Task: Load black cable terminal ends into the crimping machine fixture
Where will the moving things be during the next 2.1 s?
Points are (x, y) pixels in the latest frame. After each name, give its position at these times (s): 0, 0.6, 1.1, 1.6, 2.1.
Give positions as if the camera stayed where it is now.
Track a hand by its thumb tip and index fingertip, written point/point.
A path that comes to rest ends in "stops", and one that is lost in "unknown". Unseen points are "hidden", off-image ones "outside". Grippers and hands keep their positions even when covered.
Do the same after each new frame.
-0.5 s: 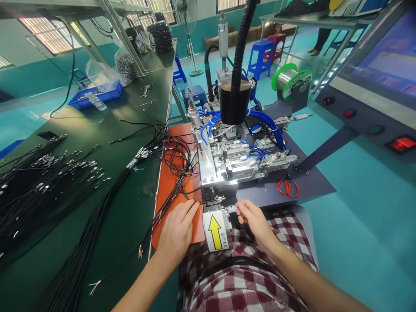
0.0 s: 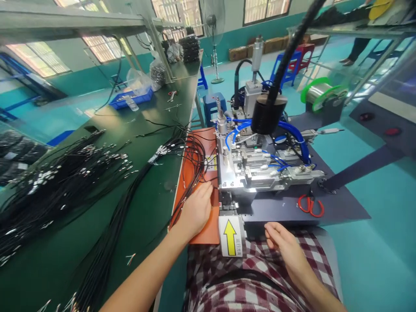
bundle of black cables with looped ends: (194, 160) (190, 154) stops
left hand: (206, 200)/(214, 189) (190, 188)/(192, 186) (187, 183)/(185, 180) (183, 183)/(184, 179) (187, 190)/(189, 180)
right hand: (265, 224)/(267, 236) (237, 228)/(238, 241) (190, 192)/(188, 190) (187, 188)/(188, 189) (204, 211)/(202, 209)

